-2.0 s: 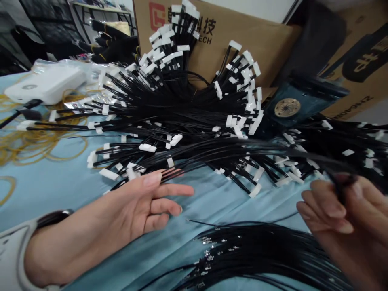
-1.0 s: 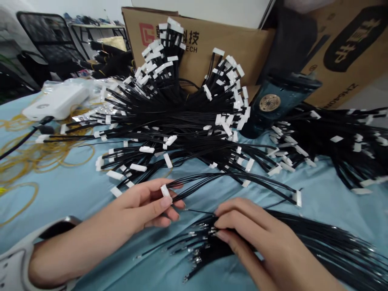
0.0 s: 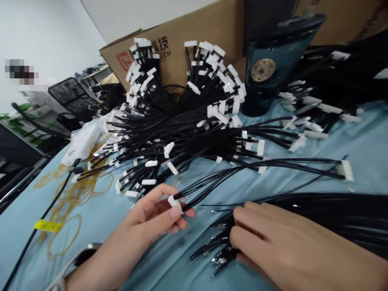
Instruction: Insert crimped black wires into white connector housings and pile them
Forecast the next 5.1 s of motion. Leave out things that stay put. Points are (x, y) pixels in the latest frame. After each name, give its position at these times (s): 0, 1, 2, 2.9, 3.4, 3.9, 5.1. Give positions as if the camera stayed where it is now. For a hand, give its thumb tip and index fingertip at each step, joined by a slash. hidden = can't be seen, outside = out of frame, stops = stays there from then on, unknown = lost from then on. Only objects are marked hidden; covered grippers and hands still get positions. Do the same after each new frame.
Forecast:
black wire harness with white connectors: (258, 165) (277, 180) (277, 189) (275, 189) (276, 191) (275, 190) (270, 192)
crimped black wire: hidden (193, 257) (204, 222) (204, 223) (204, 226) stops
left hand: (191, 201)/(184, 198) (201, 224)/(189, 224) (196, 220)/(196, 228) (196, 223)/(195, 226) (198, 224)/(196, 228) (199, 227)/(194, 228) (196, 227)/(197, 231)
right hand: (258, 237)/(242, 254) (211, 242)/(214, 265) (218, 218)/(217, 240) (216, 219)/(219, 243) (216, 217)/(217, 240) (214, 219)/(217, 242) (215, 222)/(218, 248)

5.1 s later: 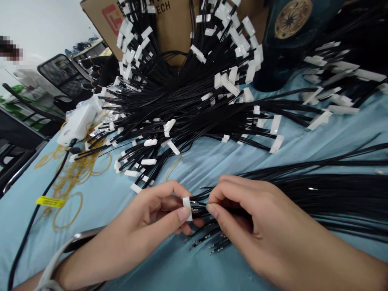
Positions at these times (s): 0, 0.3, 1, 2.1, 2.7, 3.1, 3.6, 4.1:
black wire harness with white connectors: (282, 171) (283, 171) (285, 167) (289, 171) (288, 169) (287, 170) (288, 172) (291, 168)
left hand: (194, 206)/(196, 210) (195, 206)/(198, 211) (197, 208)/(196, 211) (195, 216)/(198, 219) (194, 210)/(196, 215) (195, 208)/(197, 214) (195, 213)/(197, 210) (199, 206)/(196, 208)
right hand: (215, 201)/(217, 227) (214, 201)/(214, 226) (214, 203)/(212, 224) (210, 211)/(197, 228) (217, 201)/(203, 210) (220, 198)/(204, 190) (208, 205)/(194, 209) (230, 200)/(218, 220)

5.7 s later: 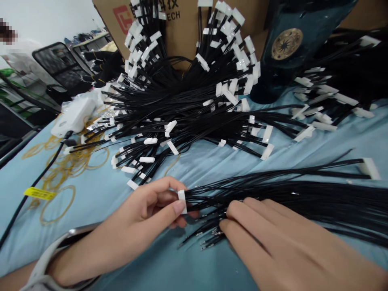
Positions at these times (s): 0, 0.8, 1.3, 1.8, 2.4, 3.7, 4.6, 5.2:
black wire harness with white connectors: (273, 175) (274, 173) (272, 174) (273, 176) (281, 179) (273, 176) stops
crimped black wire: hidden (202, 212) (194, 208) (194, 210) (192, 211) (200, 212) (198, 210) (195, 209)
left hand: (201, 197)/(196, 194) (192, 200)/(193, 201) (192, 198)/(193, 198) (194, 203)/(200, 206) (194, 205)/(201, 206) (194, 209)/(194, 199) (195, 210)/(196, 202) (195, 212)/(198, 208)
right hand: (236, 221)/(233, 251) (219, 208)/(212, 227) (204, 203)/(206, 215) (206, 200)/(201, 214) (201, 203)/(203, 224) (220, 208)/(210, 232) (212, 205)/(206, 231) (212, 208)/(199, 227)

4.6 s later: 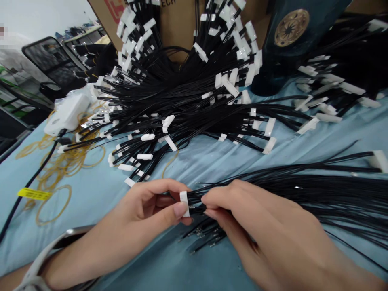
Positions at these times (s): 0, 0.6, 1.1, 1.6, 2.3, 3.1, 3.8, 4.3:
left hand: (196, 207)/(196, 199) (196, 209)/(199, 206) (196, 207)/(195, 199) (195, 204)/(196, 200) (196, 206)/(194, 197) (195, 205)/(195, 198) (195, 205)/(199, 203) (191, 193)/(192, 184)
right hand: (214, 202)/(208, 229) (214, 205)/(201, 225) (231, 225)/(219, 250) (231, 212)/(217, 226) (229, 209)/(216, 222) (229, 215)/(220, 233) (227, 200)/(215, 221) (226, 228)/(229, 252)

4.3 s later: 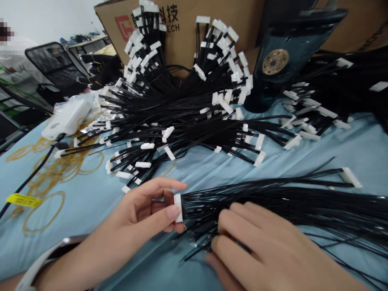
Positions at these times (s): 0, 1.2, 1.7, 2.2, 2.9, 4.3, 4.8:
black wire harness with white connectors: (264, 185) (275, 184) (236, 185) (255, 187) (257, 192) (263, 189) (262, 189)
crimped black wire: hidden hidden hidden hidden (194, 225) (197, 211) (196, 213)
left hand: (188, 202)/(189, 194) (172, 188)/(161, 188) (164, 166)/(158, 176) (177, 184)/(173, 210) (189, 209)/(187, 212) (190, 209)/(189, 205) (188, 204)/(189, 206)

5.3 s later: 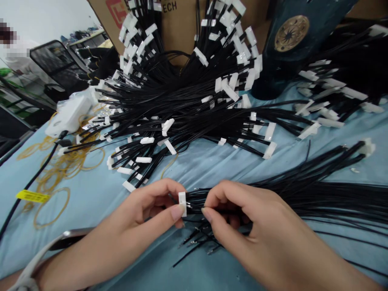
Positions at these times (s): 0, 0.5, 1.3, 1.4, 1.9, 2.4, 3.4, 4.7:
crimped black wire: (198, 209) (197, 206) (196, 206) (196, 206) (194, 207) (193, 211) (201, 218) (198, 218)
left hand: (192, 208)/(193, 201) (192, 211)/(195, 192) (190, 215)/(192, 192) (191, 218)/(191, 192) (189, 207)/(194, 205) (189, 209)/(197, 205) (192, 209)/(197, 204) (192, 210)/(194, 211)
right hand: (216, 209)/(210, 224) (210, 206)/(205, 221) (206, 203)/(203, 221) (207, 203)/(204, 221) (202, 202)/(199, 220) (203, 207)/(200, 224) (215, 213)/(204, 212) (212, 216)/(196, 212)

